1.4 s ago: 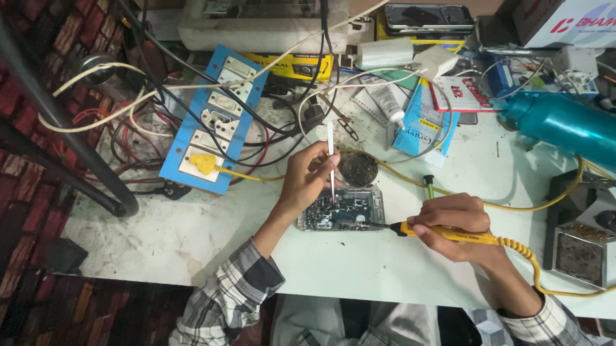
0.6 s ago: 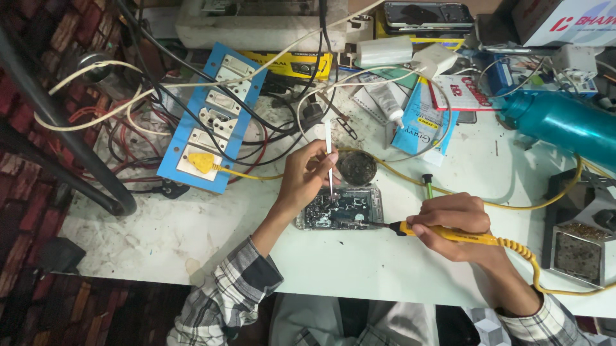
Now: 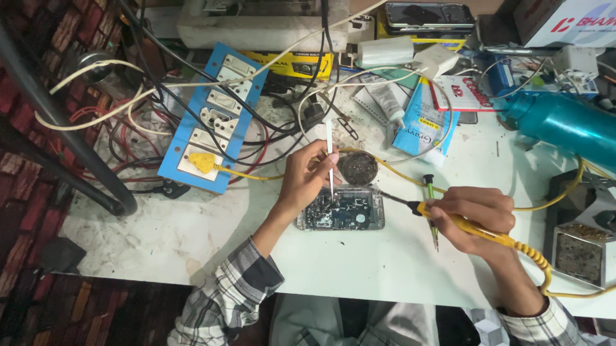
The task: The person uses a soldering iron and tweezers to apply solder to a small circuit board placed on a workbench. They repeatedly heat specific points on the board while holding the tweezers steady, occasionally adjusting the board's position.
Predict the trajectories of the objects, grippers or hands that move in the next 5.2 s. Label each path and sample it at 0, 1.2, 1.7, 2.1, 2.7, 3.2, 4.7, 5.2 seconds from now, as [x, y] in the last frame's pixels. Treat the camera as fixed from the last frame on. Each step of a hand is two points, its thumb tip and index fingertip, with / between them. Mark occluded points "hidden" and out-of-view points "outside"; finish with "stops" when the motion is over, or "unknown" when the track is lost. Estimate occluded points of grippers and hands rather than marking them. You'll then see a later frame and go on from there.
yellow soldering iron: [460, 222] [454, 222] [454, 223] [454, 224] [450, 227] [446, 227] [443, 236] [438, 234]
right hand: [433, 206]/[434, 205] [427, 200]/[428, 199] [426, 200]/[427, 199] [426, 201]/[427, 200] [422, 212]/[424, 214] [417, 213]/[418, 210] [414, 223]/[415, 220] [409, 222]/[410, 220]

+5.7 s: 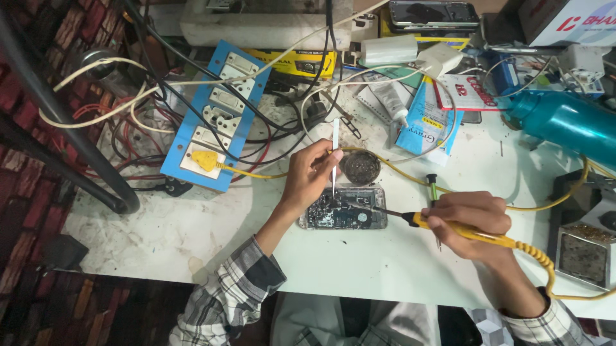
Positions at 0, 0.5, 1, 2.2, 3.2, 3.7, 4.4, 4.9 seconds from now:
yellow soldering iron: [456, 229] [452, 230] [452, 229] [444, 215] [443, 234] [443, 235] [448, 228] [441, 231]
right hand: [429, 213]/[429, 212] [423, 216]/[423, 216] [424, 217]/[424, 217] [417, 200]/[420, 197] [414, 223]/[416, 223] [414, 224]/[420, 228] [420, 217]/[422, 217] [413, 220]/[412, 215]

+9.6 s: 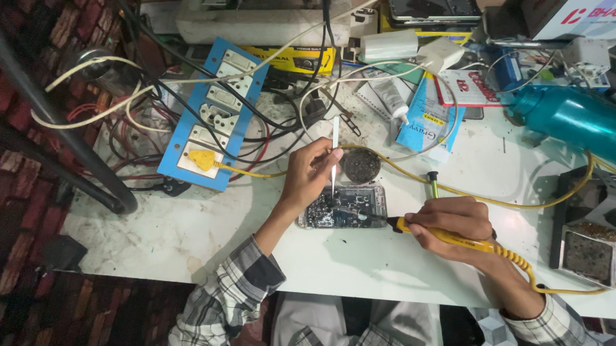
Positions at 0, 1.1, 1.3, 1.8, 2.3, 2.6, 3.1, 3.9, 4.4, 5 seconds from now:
yellow soldering iron: [440, 235] [439, 236] [436, 239] [435, 242] [433, 246] stops
right hand: [413, 222]/[412, 219] [411, 225]/[411, 221] [408, 227]/[408, 223] [407, 231]/[406, 225] [405, 232]/[405, 226] [404, 236]/[405, 229] [405, 232]/[406, 226] [407, 231]/[407, 225] [407, 231]/[408, 226] [403, 233]/[406, 228]

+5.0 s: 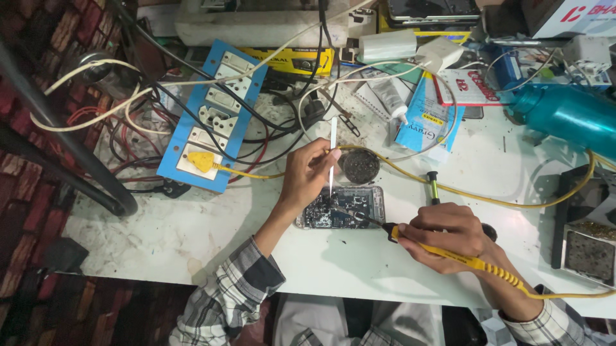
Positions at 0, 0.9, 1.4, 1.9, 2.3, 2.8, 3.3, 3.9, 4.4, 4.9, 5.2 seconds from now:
yellow soldering iron: [432, 248] [438, 241] [437, 242] [437, 240] stops
right hand: [402, 234]/[405, 228] [409, 225]/[411, 222] [408, 230]/[410, 225] [411, 225]/[410, 223] [410, 224]/[410, 224] [406, 228]/[407, 223] [405, 232]/[408, 226] [411, 225]/[409, 222] [413, 225]/[412, 222] [407, 232]/[409, 223] [405, 234]/[405, 223]

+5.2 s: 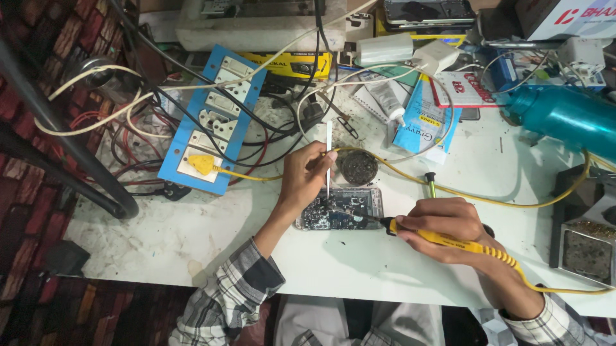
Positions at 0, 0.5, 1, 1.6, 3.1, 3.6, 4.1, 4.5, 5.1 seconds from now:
yellow soldering iron: [433, 236] [435, 236] [434, 235] [438, 235] [466, 208] [464, 215] [471, 215] [462, 219] [459, 225]
silver tweezers: [328, 160] [328, 159] [328, 159] [331, 160] [352, 160] stops
small phone circuit board: [337, 210] [337, 210] [337, 210] [337, 210] [355, 214] stops
left hand: [334, 153]/[332, 158] [333, 152]/[332, 158] [334, 153]/[332, 161] [336, 154]/[334, 161] [359, 158]/[356, 162] stops
right hand: [403, 233]/[402, 223] [408, 224]/[407, 220] [406, 226]/[406, 222] [411, 224]/[409, 221] [437, 198]/[436, 197] [437, 206]/[436, 205] [446, 201]/[443, 199] [437, 207]/[436, 208] [436, 213]/[436, 214]

